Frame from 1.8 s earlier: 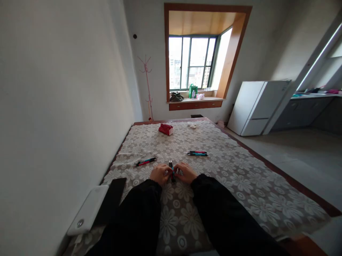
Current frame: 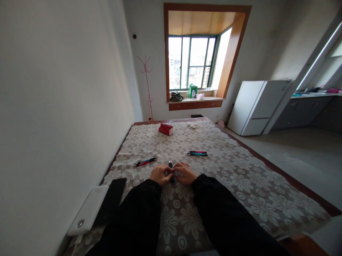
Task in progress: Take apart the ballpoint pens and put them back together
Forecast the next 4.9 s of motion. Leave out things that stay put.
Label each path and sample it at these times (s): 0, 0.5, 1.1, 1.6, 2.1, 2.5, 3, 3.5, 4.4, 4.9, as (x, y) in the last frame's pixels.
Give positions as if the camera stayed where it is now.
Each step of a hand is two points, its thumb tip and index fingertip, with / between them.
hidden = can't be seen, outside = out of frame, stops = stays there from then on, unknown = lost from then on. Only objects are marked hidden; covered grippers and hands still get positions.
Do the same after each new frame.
bunch of ballpoint pens: (171, 171) (171, 171) (172, 172) (174, 168) (196, 159) (201, 157) stops
red ballpoint pen: (146, 162) (146, 162) (146, 162) (146, 162) (147, 161) (149, 162) (170, 163) (171, 169) stops
left hand: (172, 175)/(172, 174) (172, 175)/(172, 174) (168, 171)/(170, 170) (164, 174)/(171, 167) (148, 164)/(148, 161) (149, 165)/(149, 163) (171, 165)/(172, 164) (168, 170)/(169, 169) (167, 167)/(167, 173) (167, 166)/(167, 173)
right hand: (178, 177)/(171, 172) (175, 178)/(171, 172) (176, 173)/(175, 172) (177, 171)/(176, 169) (202, 159)/(197, 158) (184, 159)/(181, 155) (169, 168)/(170, 162) (175, 170)/(174, 171) (173, 169)/(173, 169) (174, 170)/(173, 167)

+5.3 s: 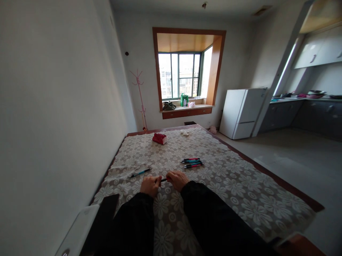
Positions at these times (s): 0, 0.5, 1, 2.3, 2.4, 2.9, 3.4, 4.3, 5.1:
red ballpoint pen: (167, 179) (171, 176) (173, 174) (175, 171) (173, 171) hidden hidden (178, 175) (177, 175)
left hand: (161, 176)/(160, 187) (158, 175)/(159, 186) (155, 175)/(155, 177) (163, 183)/(163, 182) (163, 183)/(163, 182) (159, 183)/(161, 181) (159, 183)/(159, 183) (162, 186)/(163, 185) (155, 179)/(157, 176)
right hand: (168, 180)/(167, 178) (171, 178)/(169, 176) (174, 175)/(173, 176) (177, 174)/(174, 172) (176, 176)/(172, 174) (173, 181)/(168, 178) (173, 180)/(169, 177) (180, 178)/(175, 173) (179, 176)/(173, 173)

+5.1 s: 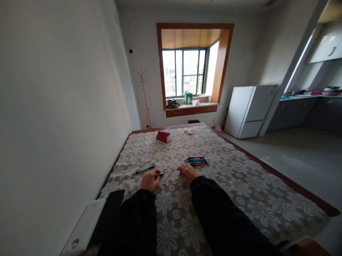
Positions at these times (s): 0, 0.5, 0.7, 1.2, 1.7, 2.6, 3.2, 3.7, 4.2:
blue ballpoint pen: (145, 169) (146, 170) (147, 169) (169, 176) (169, 173) (169, 174) (168, 176) (167, 178) (163, 175)
left hand: (159, 176)/(161, 173) (145, 174)/(146, 168) (144, 172)/(147, 169) (165, 177)/(169, 175) (164, 174)/(165, 173) (163, 174)/(163, 180) (163, 173)/(162, 180) (165, 178)/(164, 180) (160, 172)/(158, 183)
right hand: (183, 174)/(177, 171) (182, 170)/(179, 167) (181, 170)/(179, 167) (174, 176)/(174, 176) (175, 174)/(175, 177) (174, 175)/(173, 174) (173, 178)/(171, 175) (171, 178)/(171, 179) (173, 175)/(171, 174)

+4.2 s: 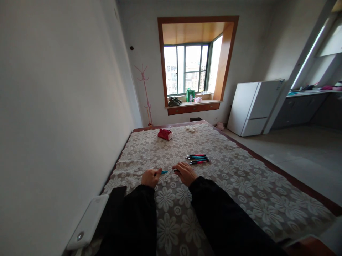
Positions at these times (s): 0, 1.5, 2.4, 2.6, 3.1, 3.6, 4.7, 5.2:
red ballpoint pen: hidden hidden hidden hidden hidden hidden (184, 170) (178, 173)
blue ballpoint pen: (164, 172) (158, 177) (159, 176) (160, 171) (160, 170) (158, 175) (161, 171) (161, 171)
black pen grip section: (175, 170) hidden hidden hidden (177, 177) (175, 180) (173, 184) (171, 181)
left hand: (162, 169)/(159, 181) (164, 178)/(165, 177) (165, 177)/(165, 177) (162, 175)/(162, 175) (162, 176)/(163, 175) (163, 175)/(164, 174) (168, 184)/(170, 176) (168, 183)/(168, 180)
right hand: (174, 173)/(173, 171) (176, 176)/(172, 174) (176, 175)/(175, 176) (177, 176)/(176, 176) (173, 182)/(174, 179) (174, 181)/(174, 179) (189, 171)/(186, 170) (181, 173)/(177, 170)

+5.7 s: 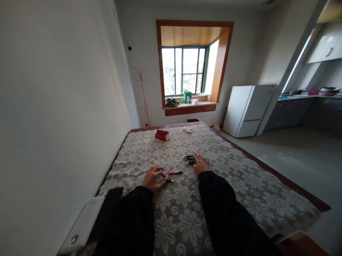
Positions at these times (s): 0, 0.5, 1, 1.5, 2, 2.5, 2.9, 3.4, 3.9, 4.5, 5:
black pen grip section: (168, 181) (168, 179) (169, 179) (167, 179) (167, 179) (167, 179) (167, 179) (165, 174) (158, 167) stops
left hand: (165, 183)/(166, 178) (165, 182)/(166, 179) (165, 181)/(166, 178) (163, 180)/(164, 169) (152, 177)/(158, 165) (157, 174)/(161, 172) (167, 182)/(169, 175) (164, 175)/(166, 173) (157, 168)/(159, 167) stops
right hand: (196, 165)/(193, 154) (193, 162)/(192, 157) (196, 160)/(196, 158) (193, 163)/(190, 156) (195, 163)/(192, 155) (175, 175)/(174, 174) (178, 169)/(175, 168) (175, 169)/(172, 170) (176, 171)/(174, 169) (174, 176)/(169, 173) (172, 177)/(172, 177)

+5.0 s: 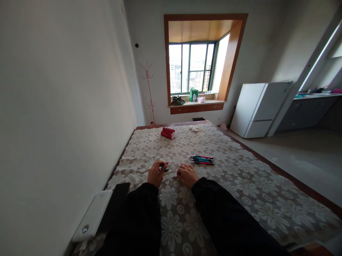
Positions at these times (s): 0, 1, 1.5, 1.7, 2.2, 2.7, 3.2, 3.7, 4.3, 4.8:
black pen grip section: (164, 166) (167, 170) stops
left hand: (166, 166)/(166, 165) (169, 172)/(172, 170) (173, 175)/(175, 172) (172, 175)/(174, 172) (171, 173)/(173, 170) (170, 175)/(172, 172) (169, 172)/(171, 170) (175, 173)/(174, 171) stops
right hand: (178, 175)/(178, 176) (183, 175)/(182, 175) (176, 172)/(175, 172) (176, 172)/(174, 171) (179, 170)/(175, 170) (184, 167)/(181, 164) (185, 169)/(183, 166) (176, 173)/(175, 169) (178, 168)/(176, 167) (178, 168)/(179, 167)

